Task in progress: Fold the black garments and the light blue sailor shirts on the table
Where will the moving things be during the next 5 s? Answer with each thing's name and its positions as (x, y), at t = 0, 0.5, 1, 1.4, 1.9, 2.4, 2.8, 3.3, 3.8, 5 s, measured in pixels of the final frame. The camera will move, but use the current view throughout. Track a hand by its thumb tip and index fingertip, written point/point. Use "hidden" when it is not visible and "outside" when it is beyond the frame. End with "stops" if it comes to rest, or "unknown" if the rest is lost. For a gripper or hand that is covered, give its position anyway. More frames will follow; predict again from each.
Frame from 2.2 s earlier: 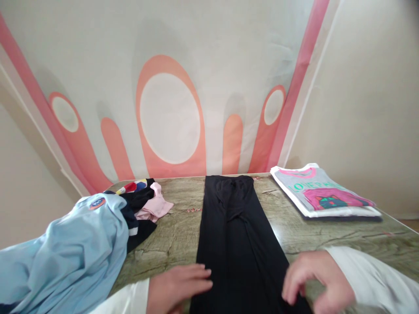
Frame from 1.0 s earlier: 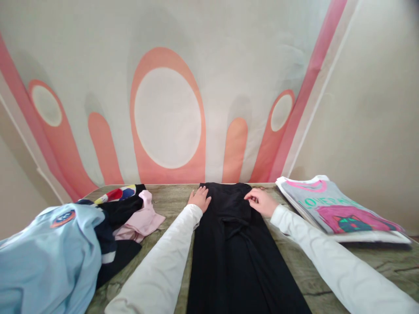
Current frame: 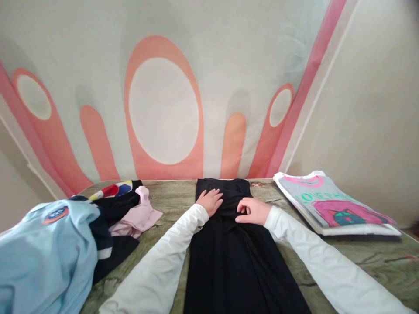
black garment: (232, 249) (232, 247) (230, 240) (229, 235) (229, 236) (230, 236) (231, 237) (230, 236) (230, 233) (234, 236)
left hand: (221, 200)/(223, 194) (223, 204)/(223, 194) (222, 203)/(221, 194) (218, 200)/(217, 192) (218, 201)/(218, 192) (218, 200)/(218, 192) (218, 200)/(218, 191) (204, 186)/(205, 180) (198, 178)/(196, 174) (230, 181)/(228, 183)
right hand: (239, 216)/(241, 212) (238, 233)/(234, 227) (249, 180)/(243, 178) (253, 182)/(246, 181) (246, 181)/(243, 182) (244, 180)/(244, 182) (246, 182)/(243, 183) (249, 182)/(244, 182) (248, 179)/(247, 180) (247, 181)/(239, 177)

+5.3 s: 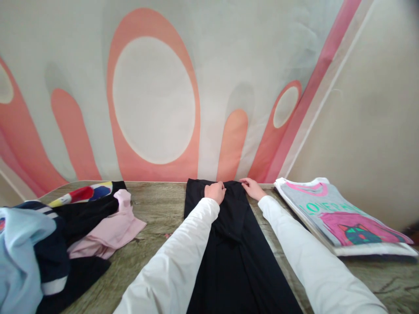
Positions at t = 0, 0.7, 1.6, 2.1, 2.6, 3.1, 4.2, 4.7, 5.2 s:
black garment: (232, 251) (232, 252) (229, 254) (229, 256) (228, 257) (229, 259) outside outside (227, 248)
left hand: (226, 189)/(224, 190) (225, 184)/(222, 185) (218, 192)/(222, 186) (211, 186)/(211, 183) (218, 199)/(214, 188) (208, 195)/(209, 185) unknown
right hand: (244, 183)/(240, 181) (241, 180)/(244, 182) (228, 190)/(226, 191) (228, 192)/(230, 191) stops

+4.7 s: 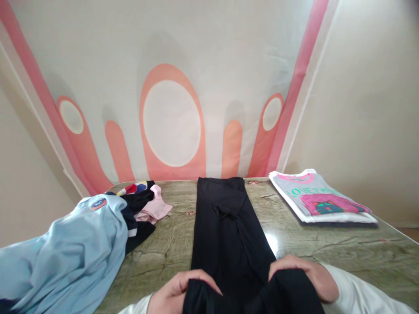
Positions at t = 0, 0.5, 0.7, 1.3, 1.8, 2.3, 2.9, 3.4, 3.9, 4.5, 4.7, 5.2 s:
black garment: (232, 248) (227, 217) (227, 217) (229, 221) (229, 220) (227, 219) (228, 215) (228, 214) (207, 201) (207, 197) stops
left hand: (209, 295)/(219, 299) (204, 189)/(212, 193) (205, 202)/(210, 200) (207, 185)/(204, 180) (202, 183)/(202, 178) (206, 184)/(205, 177) (238, 226)/(237, 207) (228, 247)/(244, 225) (175, 202)/(184, 192) (184, 225)/(184, 213) (189, 224)/(189, 212) (187, 223)/(191, 211)
right hand: (283, 281)/(272, 291) (244, 194)/(242, 197) (245, 204)/(242, 201) (241, 185)/(244, 182) (243, 184)/(242, 181) (248, 181)/(248, 177) (246, 185)/(246, 181) (249, 187)/(244, 176) (254, 187)/(248, 187) (251, 198)/(249, 193) (249, 200)/(247, 194) (246, 198)/(246, 192)

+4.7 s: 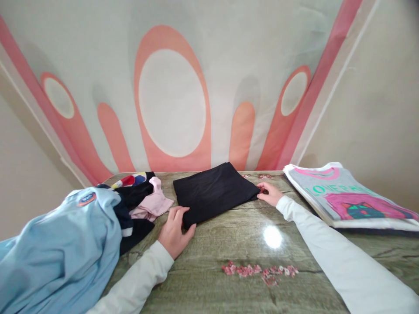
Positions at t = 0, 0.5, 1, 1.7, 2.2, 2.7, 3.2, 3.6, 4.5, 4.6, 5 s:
black garment: (213, 192) (214, 192) (213, 196) (213, 196) (211, 197) (222, 208) (224, 213) (221, 214) (229, 233) stops
left hand: (191, 224)/(191, 211) (189, 222)/(194, 208) (188, 233)/(196, 218) (187, 235)/(199, 220) (189, 239)/(203, 227) (190, 255)/(208, 232) (167, 222)/(176, 209) (161, 215)/(169, 208) (197, 183)/(199, 180) (202, 183)/(204, 176) (251, 296)/(254, 283)
right hand: (259, 196)/(257, 189) (257, 194)/(256, 187) (265, 187)/(263, 186) (259, 185)/(258, 182) (249, 193)/(244, 184) (265, 204)/(265, 204) (263, 212)/(272, 215) (260, 187)/(256, 184) (322, 311)/(299, 298) (308, 280)/(291, 274) (266, 194)/(263, 187)

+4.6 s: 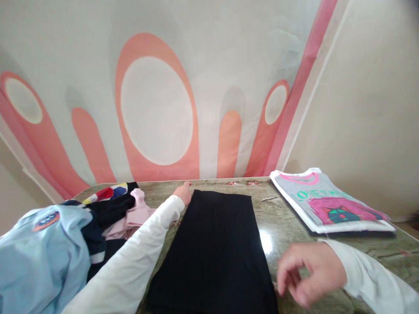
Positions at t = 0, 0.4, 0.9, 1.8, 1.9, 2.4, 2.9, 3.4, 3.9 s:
black garment: (217, 249) (217, 248) (212, 235) (208, 224) (209, 225) (210, 223) (213, 228) stops
left hand: (190, 194)/(191, 186) outside/(244, 308) (201, 270)/(212, 266) (198, 263)/(208, 258) (202, 266)/(212, 259) (207, 272)/(211, 272) (225, 294)/(230, 288) (239, 302)/(238, 301) (218, 279)/(225, 280)
right hand: (298, 300)/(281, 293) (255, 203)/(252, 195) (250, 201)/(247, 196) (251, 195)/(247, 193) (253, 196)/(248, 193) (250, 196)/(248, 193) (251, 196)/(248, 192) (253, 194)/(250, 191) (256, 194)/(253, 193)

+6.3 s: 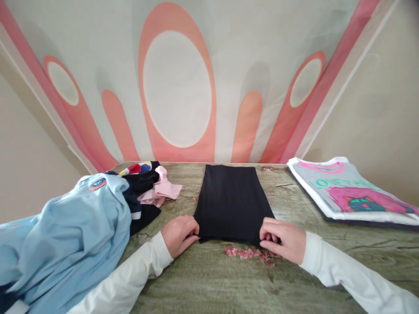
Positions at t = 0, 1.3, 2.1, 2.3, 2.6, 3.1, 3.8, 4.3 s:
black garment: (232, 203) (239, 220) (243, 219) (241, 217) (240, 216) (240, 219) (240, 218) (237, 215)
left hand: (197, 236)/(195, 237) (208, 184)/(202, 175) (205, 175)/(200, 176) (202, 172)/(198, 171) (198, 172)/(199, 168) (227, 188)/(225, 178) (214, 181)/(210, 173) (245, 220)/(244, 203)
right hand: (264, 242)/(263, 241) (231, 191)/(230, 181) (237, 171)/(241, 170) (240, 165)/(241, 164) (246, 163)/(245, 163) (230, 180)/(229, 172) (250, 187)/(249, 178) (258, 203)/(253, 190)

